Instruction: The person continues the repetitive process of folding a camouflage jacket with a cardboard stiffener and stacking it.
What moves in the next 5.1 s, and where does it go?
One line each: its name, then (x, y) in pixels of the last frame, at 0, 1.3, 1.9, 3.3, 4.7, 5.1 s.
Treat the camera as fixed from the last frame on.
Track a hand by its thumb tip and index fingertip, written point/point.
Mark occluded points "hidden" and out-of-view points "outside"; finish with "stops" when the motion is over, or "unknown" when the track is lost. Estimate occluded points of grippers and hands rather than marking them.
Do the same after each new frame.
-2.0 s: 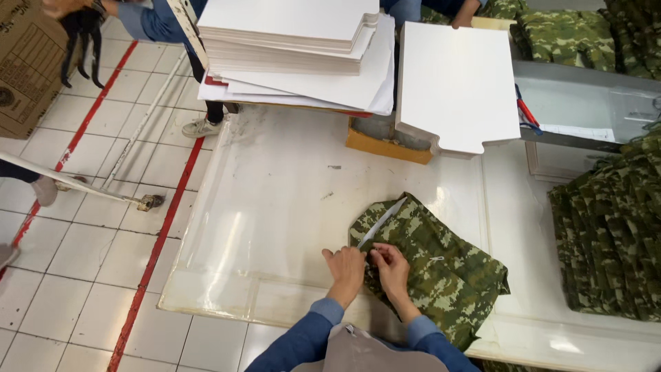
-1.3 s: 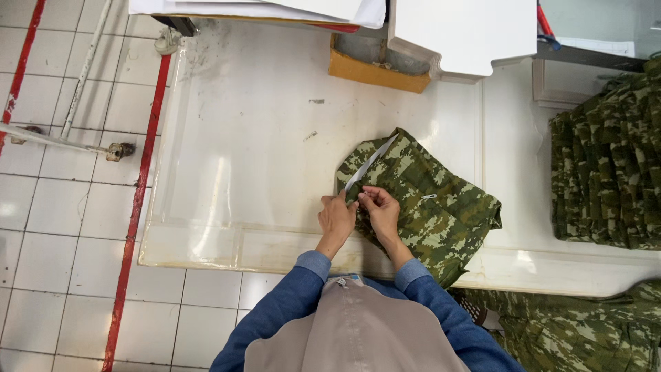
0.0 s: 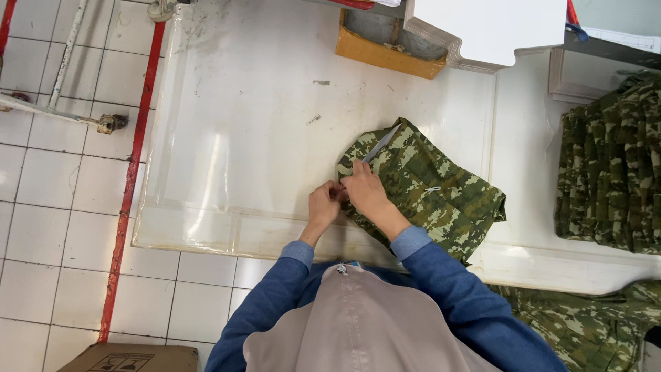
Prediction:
folded camouflage jacket: (423, 194) (389, 184) (394, 206) (391, 210) (373, 165) (374, 166)
left hand: (343, 195)/(343, 193) (374, 135)/(366, 123) (365, 145)/(355, 153) (347, 159)/(344, 157) (320, 210)/(313, 208) (321, 234)/(306, 219)
right hand: (350, 190)/(350, 190) (411, 147)/(407, 147) (375, 158)/(377, 155) (451, 244)/(445, 241) (405, 231)/(430, 219) (403, 230)/(424, 224)

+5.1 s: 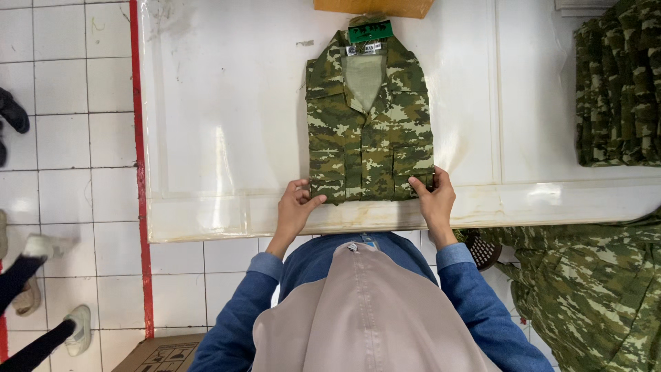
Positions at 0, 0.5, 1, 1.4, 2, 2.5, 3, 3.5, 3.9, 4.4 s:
folded camouflage jacket: (370, 122) (369, 125) (401, 166) (493, 204) outside outside outside hidden hidden hidden
camouflage zip jacket: (594, 295) (594, 295) (594, 295) (594, 295) (594, 295) (593, 294) (628, 310) (463, 188) (366, 173) (363, 163)
left hand: (325, 199)/(308, 188) (324, 192)/(300, 183) (361, 158)/(343, 157) (518, 223)/(507, 199) unknown
right hand: (409, 182)/(431, 173) (421, 193)/(434, 194) (436, 218)/(440, 214) (484, 249)/(485, 232) outside outside outside (461, 195)/(442, 166) (453, 175)/(466, 163) (434, 162)/(456, 161)

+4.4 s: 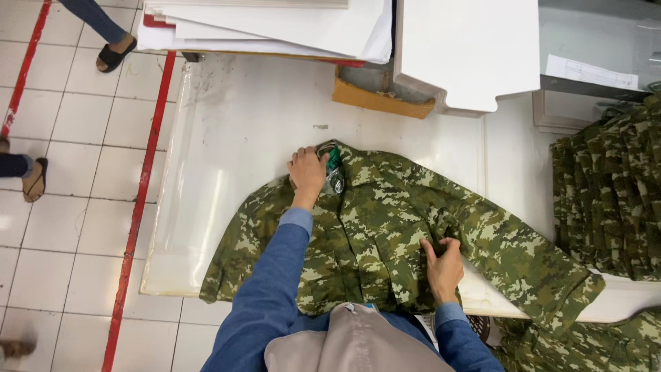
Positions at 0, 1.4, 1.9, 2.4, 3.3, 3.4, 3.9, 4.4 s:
camouflage zip jacket: (356, 232) (362, 243) (364, 253) (378, 282) (380, 243) (380, 245) (352, 224) (352, 224)
loose white thread: hidden hidden (550, 317) (550, 317) (550, 317) (550, 317) (547, 300) (590, 370)
left hand: (327, 159)/(314, 157) (249, 212)/(260, 223) (292, 213)/(276, 204) (300, 216)/(297, 218) (374, 258)/(373, 229) (374, 257)/(373, 228) (346, 231)/(337, 203) (349, 230)/(338, 202)
right hand: (421, 247)/(441, 249) (559, 295)/(541, 306) (440, 201)/(464, 176) (588, 259)/(588, 247) (391, 252)/(388, 249) (394, 253)/(392, 248) (536, 312)/(561, 312) (552, 354)/(563, 350)

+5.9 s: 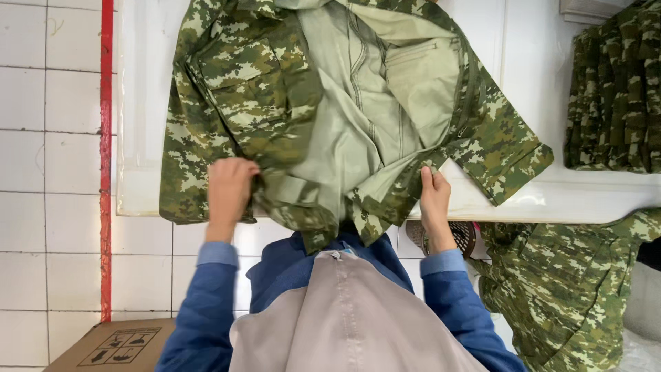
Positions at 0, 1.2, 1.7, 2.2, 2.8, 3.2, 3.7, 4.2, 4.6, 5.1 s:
camouflage zip jacket: (330, 119) (331, 113) (321, 118) (325, 123) (325, 129) (321, 124) (320, 126) stops
left hand: (258, 176)/(257, 174) (385, 171)/(390, 165) (375, 207)/(378, 206) (374, 208)/(375, 205) (331, 203)/(339, 189) (337, 199)/(338, 200) (342, 206)/(330, 218) (339, 215)/(325, 221) (358, 244)/(348, 243) (317, 258)/(298, 261)
right hand: (423, 171)/(417, 178) (392, 155)/(383, 168) (440, 63)/(447, 79) (373, 209)/(376, 186) (364, 222)/(354, 205) (353, 221)/(369, 218) (355, 209)/(357, 194) (351, 216)/(347, 210) (361, 182)/(364, 184) (347, 64)/(350, 68)

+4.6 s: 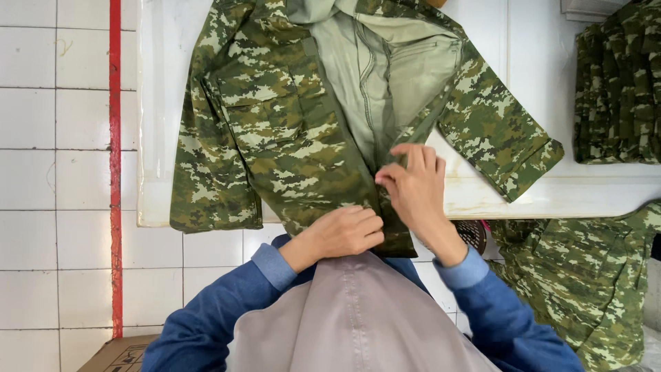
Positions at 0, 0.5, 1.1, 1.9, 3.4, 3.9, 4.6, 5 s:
camouflage zip jacket: (341, 129) (342, 125) (344, 122) (347, 115) (347, 128) (432, 83) (433, 130) (402, 113)
left hand: (384, 240)/(373, 240) (347, 254)/(329, 257) (329, 252)/(327, 249) (357, 257)/(353, 252) (259, 50)/(213, 44) outside outside (301, 169)/(294, 191)
right hand: (382, 180)/(385, 182) (366, 67)/(370, 70) outside (352, 268)/(344, 262) (415, 39)/(443, 22) outside (542, 348)/(512, 294) (452, 199)/(450, 206)

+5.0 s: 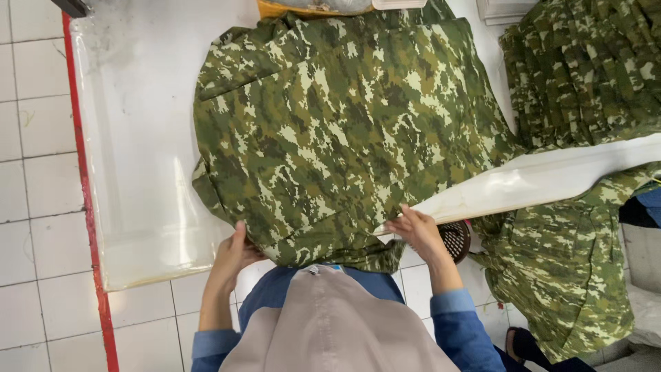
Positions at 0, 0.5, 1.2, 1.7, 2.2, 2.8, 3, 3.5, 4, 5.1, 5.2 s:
camouflage zip jacket: (346, 134) (291, 144) (315, 143) (316, 160) (323, 153) stops
white cardboard stiffener: outside outside outside outside outside outside outside outside (327, 163) (374, 136) (372, 131)
left hand: (244, 212)/(248, 232) (146, 214)/(151, 230) (256, 193)/(225, 176) (236, 129)/(196, 114) (295, 44)/(288, 47) (293, 120)/(267, 96) (288, 125)/(264, 103) (268, 202)/(224, 177) (230, 228)/(233, 215) (236, 186)/(205, 160) (231, 184)/(201, 159)
right hand: (401, 211)/(406, 215) (460, 211)/(472, 215) (314, 204)/(313, 185) (438, 59)/(461, 55) (405, 75)/(417, 55) outside outside outside (290, 227)/(286, 224) (408, 175)/(417, 168) (406, 170)/(413, 161)

